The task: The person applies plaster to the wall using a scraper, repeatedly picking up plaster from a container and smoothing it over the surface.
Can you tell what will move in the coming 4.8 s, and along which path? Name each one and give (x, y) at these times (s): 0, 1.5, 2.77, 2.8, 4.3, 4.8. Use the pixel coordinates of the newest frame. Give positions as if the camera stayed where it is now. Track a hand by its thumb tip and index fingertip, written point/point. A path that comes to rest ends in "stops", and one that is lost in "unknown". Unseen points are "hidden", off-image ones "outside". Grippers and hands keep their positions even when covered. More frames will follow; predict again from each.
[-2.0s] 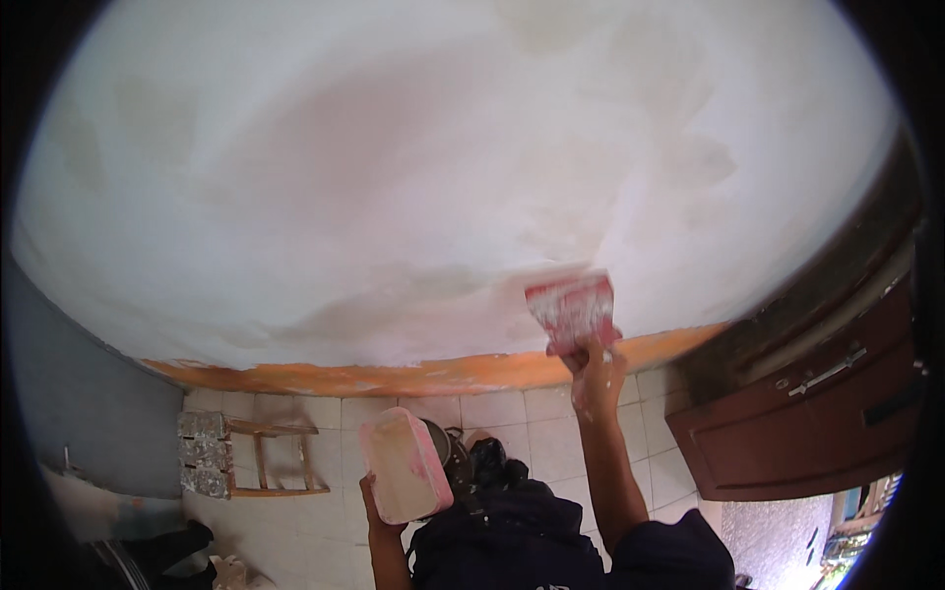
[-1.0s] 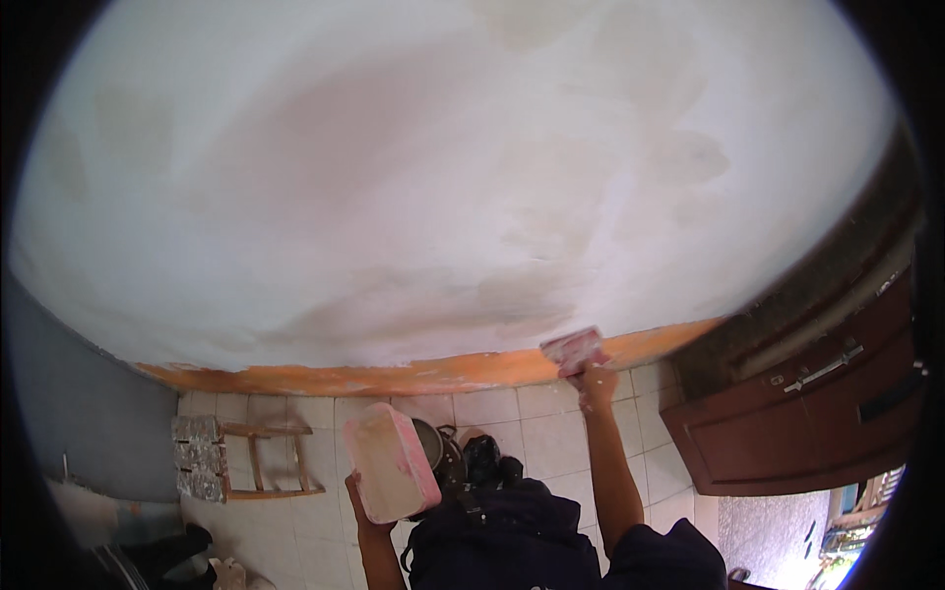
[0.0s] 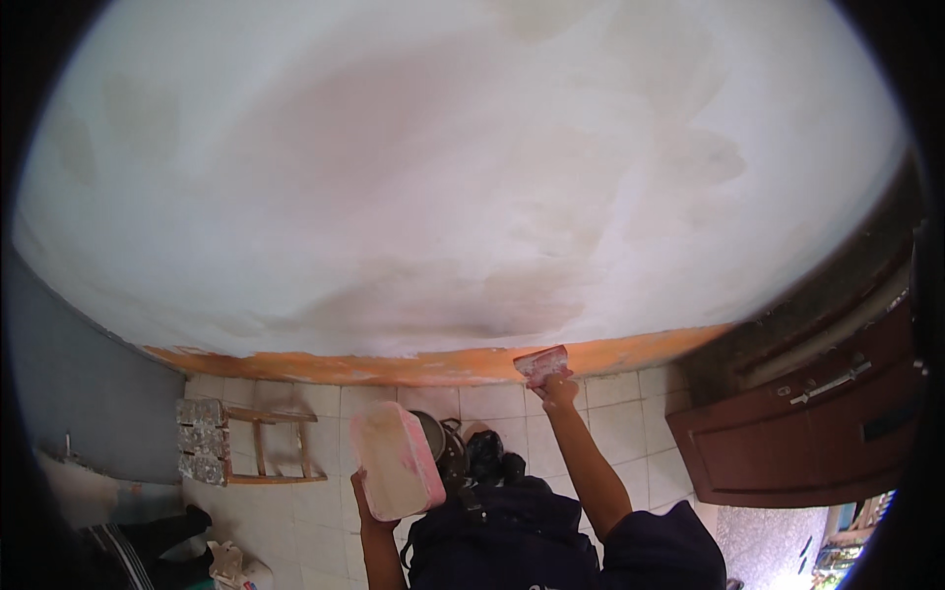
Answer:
red plaster scraper: (542, 364) (611, 327) (616, 384) (616, 385) (613, 425) (626, 404)
pink plastic plaster container: (396, 460) (406, 457) (518, 418) (523, 416) (553, 397) (511, 399)
left hand: (377, 479)/(381, 452) (365, 468)/(389, 449) (496, 433)/(503, 414) (501, 431)/(505, 410) (537, 397)/(520, 380) (486, 403)/(485, 392)
right hand: (543, 372)/(547, 368) (617, 348)/(615, 343) (638, 400)/(634, 384) (638, 403)/(636, 384) (629, 402)/(612, 399) (641, 395)/(626, 394)

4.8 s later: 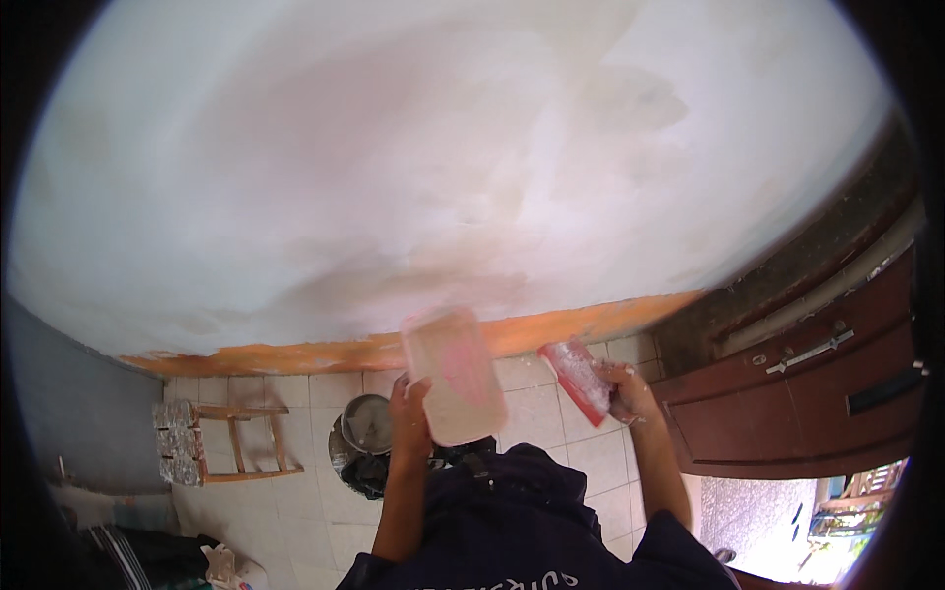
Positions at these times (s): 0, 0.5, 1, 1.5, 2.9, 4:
red plaster scraper: (580, 379) (528, 331) (565, 281) (550, 284) (575, 269) (535, 392)
pink plastic plaster container: (455, 376) (398, 402) (394, 420) (384, 428) (388, 428) (423, 429)
left hand: (427, 381)/(428, 370) (372, 412)/(383, 403) (365, 427)/(381, 416) (359, 439)/(370, 425) (362, 439)/(376, 423) (393, 437)/(412, 425)
right hand: (595, 369)/(580, 368) (533, 348)/(531, 344) (570, 300)/(568, 296) (554, 287)/(550, 287) (582, 280)/(578, 281) (561, 396)/(564, 389)

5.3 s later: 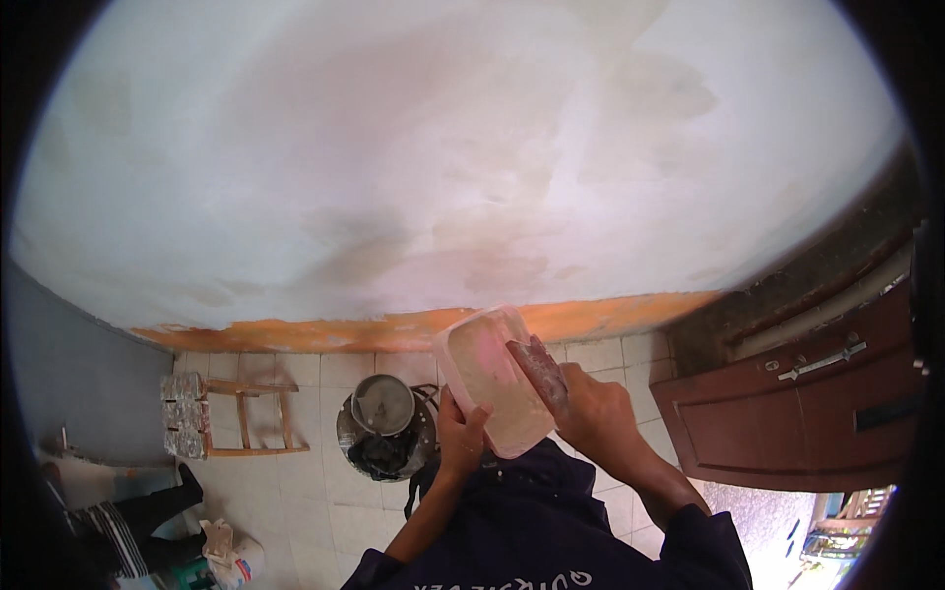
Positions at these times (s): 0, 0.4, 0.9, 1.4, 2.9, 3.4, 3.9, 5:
red plaster scraper: (540, 375) (518, 389) (518, 380) (547, 381) (601, 375) (590, 299) (622, 219) (603, 263)
pink plastic plaster container: (495, 382) (490, 385) (497, 388) (492, 394) (463, 379) (440, 383) (428, 386) (426, 388)
left hand: (481, 407)/(469, 378) (478, 409)/(469, 384) (477, 403)/(478, 382) (463, 404)/(476, 384) (422, 383)/(457, 373) (400, 389)/(428, 374) (393, 395)/(422, 377) (385, 402)/(410, 384)
right hand: (558, 395)/(566, 384) (534, 415)/(542, 405) (535, 398)/(540, 392) (564, 390)/(564, 394) (624, 371)/(615, 371) (590, 313)/(591, 306) (636, 231)/(627, 230) (607, 259)/(598, 263)

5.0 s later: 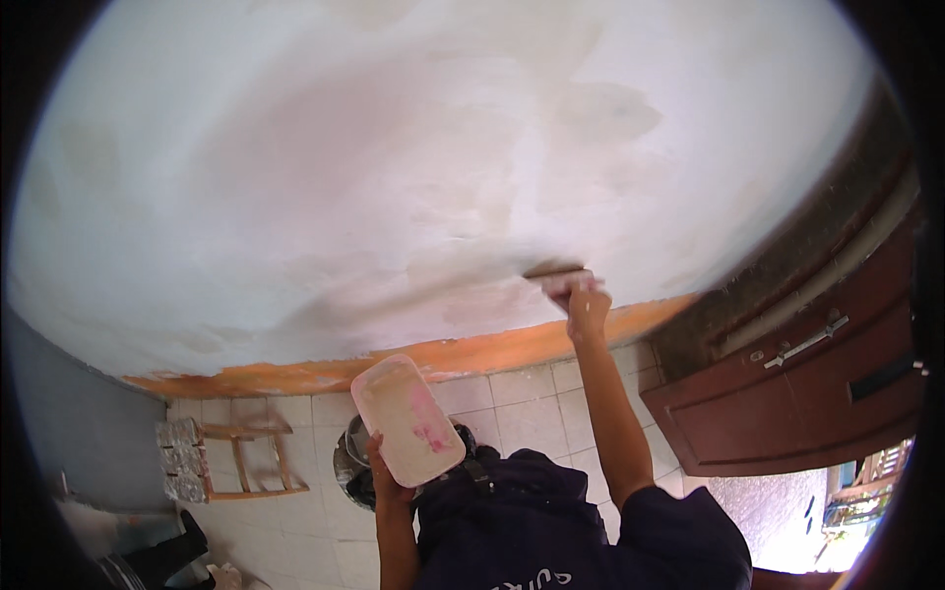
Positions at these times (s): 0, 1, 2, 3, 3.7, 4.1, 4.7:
red plaster scraper: (564, 282) (572, 298) (555, 245) (561, 304) (568, 317) (577, 216) (577, 213)
pink plastic plaster container: (408, 420) (401, 427) (398, 429) (399, 430) (392, 432) stops
right hand: (567, 277)/(559, 282) (580, 308)/(579, 304) (569, 240)/(564, 244) (573, 303)/(572, 299) (574, 315)/(571, 314) (594, 224)/(582, 232) (595, 213)/(582, 220)

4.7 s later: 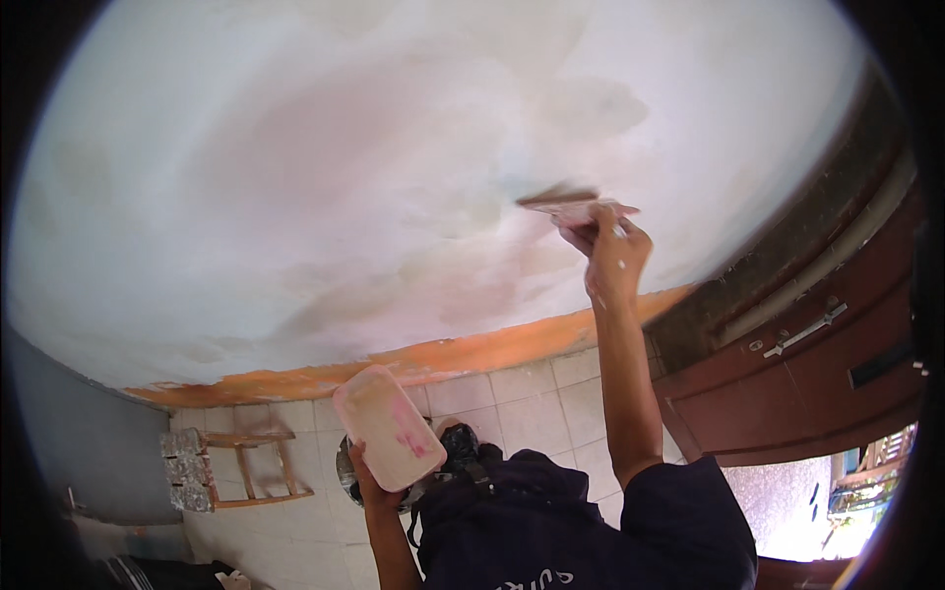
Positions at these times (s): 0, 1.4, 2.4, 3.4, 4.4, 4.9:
red plaster scraper: (577, 209) (623, 199) (558, 310) (594, 201) (571, 337) (589, 338)
pink plastic plaster container: (388, 428) (381, 430) (386, 431) (385, 435) (405, 430) (461, 411)
left hand: (357, 440)/(383, 419) (349, 443)/(372, 422) (355, 446)/(376, 422) (351, 451)/(374, 426) (371, 442)/(397, 422) (425, 420)/(454, 409)
right hand: (596, 209)/(583, 216) (640, 225)/(629, 225) (570, 303)/(565, 306) (605, 229)/(589, 235) (600, 352)/(590, 346) (606, 342)/(598, 342)

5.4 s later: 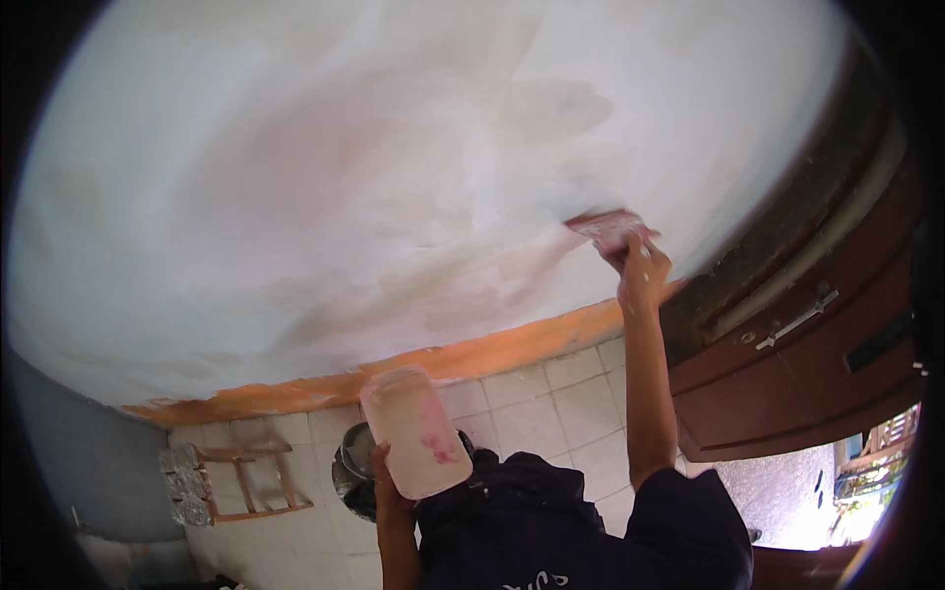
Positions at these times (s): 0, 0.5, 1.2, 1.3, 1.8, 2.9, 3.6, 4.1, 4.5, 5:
red plaster scraper: (610, 229) (596, 230) (550, 355) (534, 348) (507, 339) (486, 417) (510, 350) (517, 417) (529, 426) (563, 354)
pink plastic plaster container: (416, 432) (422, 428) (470, 414) (474, 414) (442, 400) (437, 391) (464, 409) (462, 398) (468, 399) (455, 400)
left hand: (381, 441)/(405, 424) (387, 436)/(413, 417) (439, 421)/(453, 402) (439, 420)/(458, 403) (394, 399)/(428, 383) (400, 393)/(435, 378) (429, 410)/(442, 399) (441, 402)/(441, 391) (443, 401)/(444, 392) (422, 401)/(440, 400)
right hand: (622, 235)/(615, 239) (612, 230)/(604, 239) (571, 332)/(560, 302) (548, 321)/(536, 296) (539, 317)/(528, 319) (514, 383)/(505, 383) (508, 321)/(504, 315) (513, 392)/(506, 387) (520, 390)/(522, 394) (585, 359)/(574, 355)

